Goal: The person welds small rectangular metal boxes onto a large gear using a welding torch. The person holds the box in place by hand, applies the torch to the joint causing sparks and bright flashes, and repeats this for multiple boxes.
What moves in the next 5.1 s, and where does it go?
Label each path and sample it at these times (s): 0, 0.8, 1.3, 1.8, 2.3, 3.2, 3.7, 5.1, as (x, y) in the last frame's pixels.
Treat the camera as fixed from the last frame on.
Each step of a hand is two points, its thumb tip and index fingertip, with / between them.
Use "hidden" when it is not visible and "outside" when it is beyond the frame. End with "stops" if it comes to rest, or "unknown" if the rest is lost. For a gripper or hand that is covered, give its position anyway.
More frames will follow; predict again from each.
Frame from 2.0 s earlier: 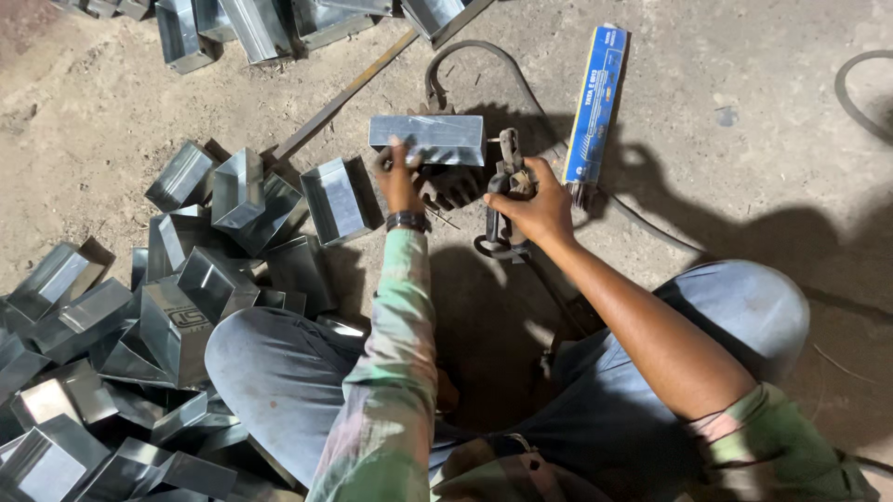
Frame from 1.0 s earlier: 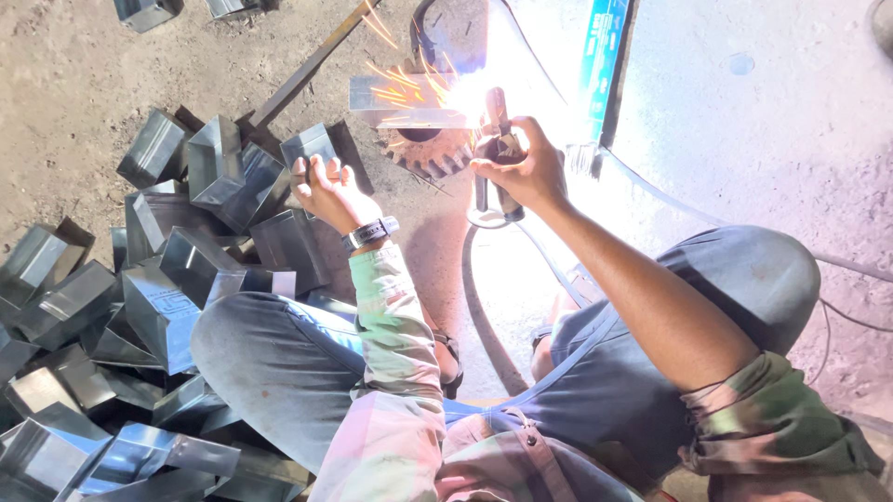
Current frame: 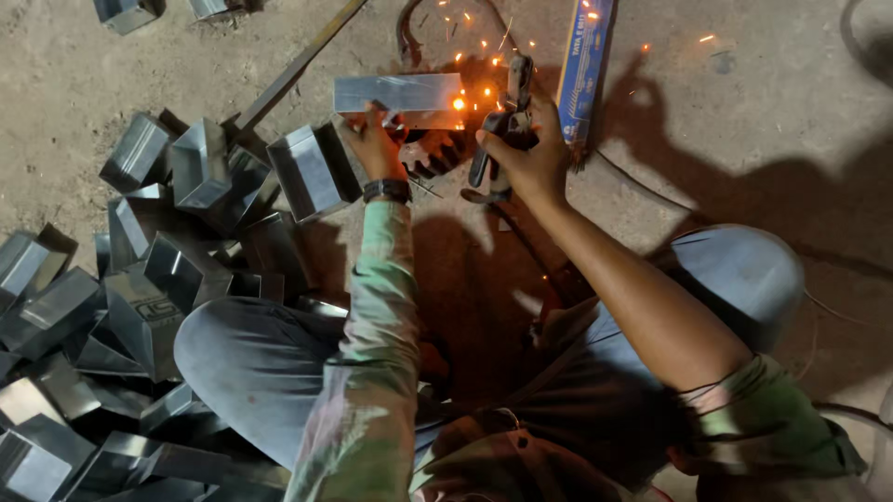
welding electrode holder: (505, 123) (484, 148) (481, 152) (490, 151) (491, 137) (483, 142) (474, 147) (479, 134)
plain rectangular metal box: (399, 102) (408, 127) (403, 122) (403, 122) (400, 124) (406, 134) (384, 116) (387, 96)
left hand: (369, 108)/(358, 108) (414, 109)/(402, 101) (309, 124)/(312, 131) (318, 127)/(313, 131) (347, 115)/(340, 115) (362, 116)/(375, 126) (366, 113)/(362, 110) (317, 141)/(303, 150)
right hand: (483, 137)/(523, 91) (463, 169)/(506, 142) (462, 174)/(502, 147) (473, 178)/(480, 155) (467, 153)/(502, 128) (463, 154)/(496, 139) (459, 164)/(491, 138) (464, 160)/(494, 130)

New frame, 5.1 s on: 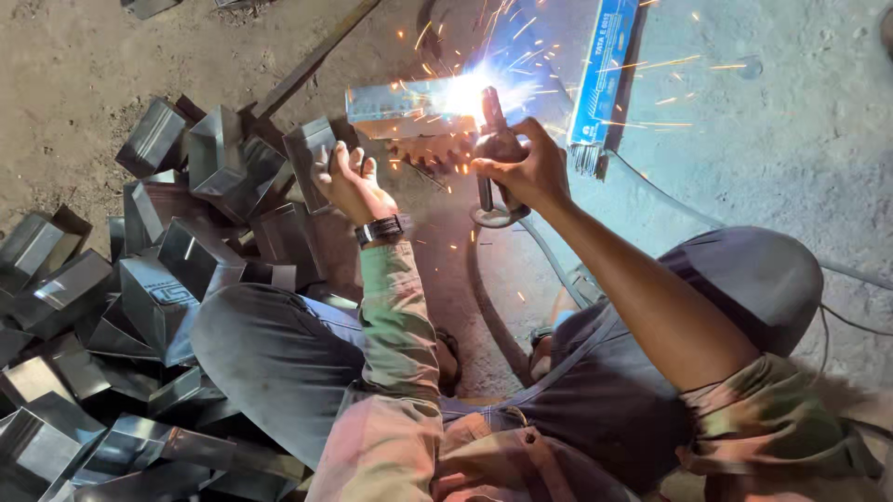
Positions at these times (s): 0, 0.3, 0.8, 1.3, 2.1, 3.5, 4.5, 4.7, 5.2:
welding electrode holder: (495, 146) (507, 128) (503, 147) (491, 154) (493, 159) (494, 164) (610, 102) (612, 97) (605, 110)
plain rectangular metal box: (409, 109) (408, 114) (406, 127) (410, 149) (410, 142) (419, 136) (413, 167) (419, 103) outside
left hand: (339, 150)/(325, 158) (377, 130)/(364, 132) (412, 101)/(415, 98) (390, 120)/(378, 101) (403, 155)/(410, 114) (409, 143)/(411, 91) (408, 168)/(410, 157) (402, 85)/(410, 64) (355, 117)/(328, 100)
right hand: (480, 170)/(510, 142) (487, 143)/(514, 120) (483, 160)/(512, 145) (476, 173)/(505, 146) (474, 175)/(503, 146) (477, 185)/(500, 152) (644, 62)/(634, 85) (642, 60)/(636, 77) (629, 77)/(631, 94)

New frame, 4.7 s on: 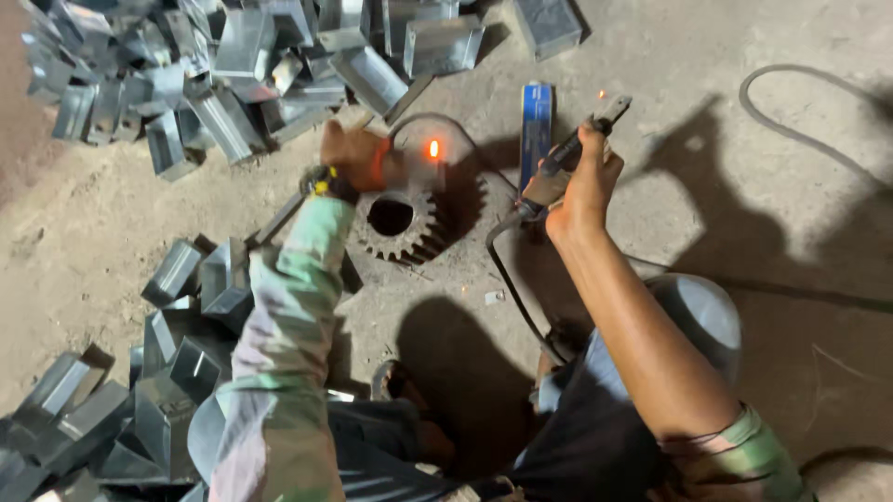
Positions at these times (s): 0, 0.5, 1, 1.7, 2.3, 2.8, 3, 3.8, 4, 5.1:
welding electrode holder: (569, 153) (567, 165) (544, 179) (492, 195) (473, 206) (471, 206) (472, 205) (477, 207) (475, 209) (478, 198)
plain rectangular metal box: (402, 165) (564, 22) (564, 22) (564, 22) hidden hidden hidden hidden hidden hidden
rectangular metal box with printed logo: (306, 248) (306, 248) (317, 263) (353, 193) (399, 169) stops
left hand: (385, 150)/(392, 132) (345, 179)/(320, 165) (382, 269)/(342, 269) (387, 192)/(387, 188) (363, 204)/(355, 203) (303, 229)/(294, 227) (310, 229)/(294, 227) (312, 229)/(299, 226) (315, 229)/(308, 227) (341, 216)/(331, 210)
right hand: (590, 122)/(589, 136) (583, 136)/(589, 150) (539, 159)/(555, 156) (476, 209)/(506, 177) (458, 230)/(486, 189) (455, 229)/(483, 187) (457, 229)/(484, 188) (463, 231)/(483, 191) (463, 228)/(478, 188) (465, 216)/(494, 191)

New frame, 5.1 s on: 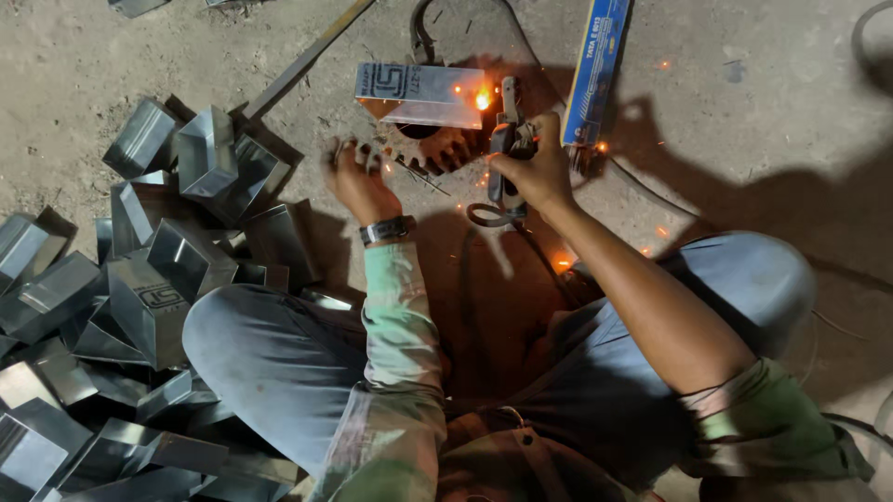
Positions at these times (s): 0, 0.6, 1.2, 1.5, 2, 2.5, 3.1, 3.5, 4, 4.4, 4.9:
welding electrode holder: (508, 139) (513, 144) (498, 149) (498, 149) (502, 148) (503, 147) (571, 110) (559, 113) (600, 97) (710, 73) (792, 83)
rectangular metal box with printed logo: (420, 95) (427, 81) (418, 118) (419, 113) (419, 113) (419, 113) (420, 117) (417, 117) (405, 128) (390, 94) (393, 94)
left hand: (348, 146)/(337, 137) (412, 67)/(410, 70) (372, 85)/(367, 83) (318, 100)/(314, 98) (322, 103)/(320, 100) (325, 102)/(324, 100) (401, 96)/(390, 76) (423, 129)/(421, 89) (431, 132)/(422, 128) (386, 88)/(383, 82) (386, 117)/(376, 119)
right hand: (492, 159)/(526, 132) (505, 162)/(532, 136) (481, 176)/(517, 141) (482, 173)/(517, 140) (482, 172)/(519, 137) (478, 172)/(510, 122) (587, 93)/(567, 97) (573, 100)/(554, 93) (625, 74)/(587, 84) (772, 36)/(708, 39) (862, 56)/(790, 37)

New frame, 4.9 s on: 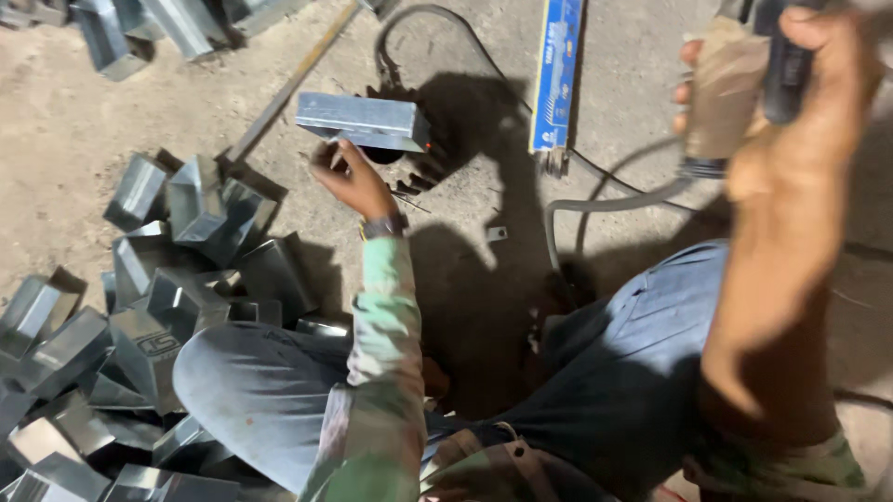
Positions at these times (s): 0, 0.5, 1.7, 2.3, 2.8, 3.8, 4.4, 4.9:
welding electrode holder: (742, 77) (859, 127) (735, 105) (661, 83) (494, 185) (504, 234) (520, 189) (537, 211)
rectangular metal box with printed logo: (361, 121) (367, 150) stops
long thin welding rod: hidden hidden (451, 252) (422, 295) (391, 341) (343, 290) (345, 210) (390, 135)
left hand: (358, 145)/(348, 147) (563, 181)/(547, 182) (406, 256)/(393, 265) (413, 250)/(415, 250) (328, 267)/(336, 276) (349, 288)/(341, 286) (312, 228)/(295, 227) (332, 132)/(280, 117)
right hand: (805, 45)/(735, 30) outside/(852, 81) (801, 61)/(736, 56) (638, 134)/(619, 96) (495, 205)/(519, 166) (486, 258)/(505, 202) (502, 237)/(521, 185) (498, 245)/(539, 194)

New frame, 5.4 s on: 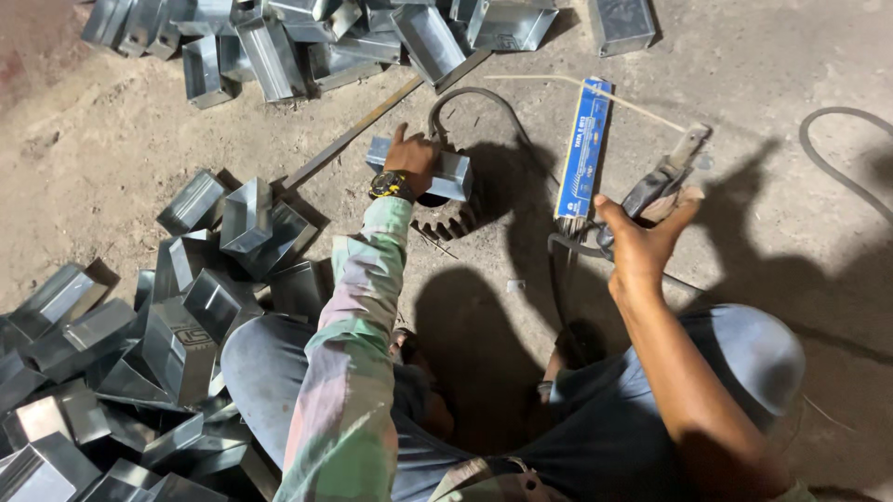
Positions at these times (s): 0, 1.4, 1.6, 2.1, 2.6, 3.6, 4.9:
welding electrode holder: (656, 188) (714, 153) (713, 151) (712, 153) (711, 164) (718, 178) (562, 162)
long thin welding rod: (575, 81) (590, 95) (591, 94) (590, 98) (592, 101) (608, 100) (529, 122)
left hand: (428, 164)/(436, 156) (380, 235)/(380, 233) (380, 234)/(380, 234) (381, 233)/(381, 232) (379, 233)/(380, 233) (381, 233)/(381, 233) (381, 245)/(381, 244)
right hand: (601, 201)/(690, 184) (694, 161)/(716, 117) (693, 163)/(716, 117) (692, 165)/(712, 121) (703, 157)/(709, 153) (719, 149)/(722, 155) (542, 160)/(570, 153)

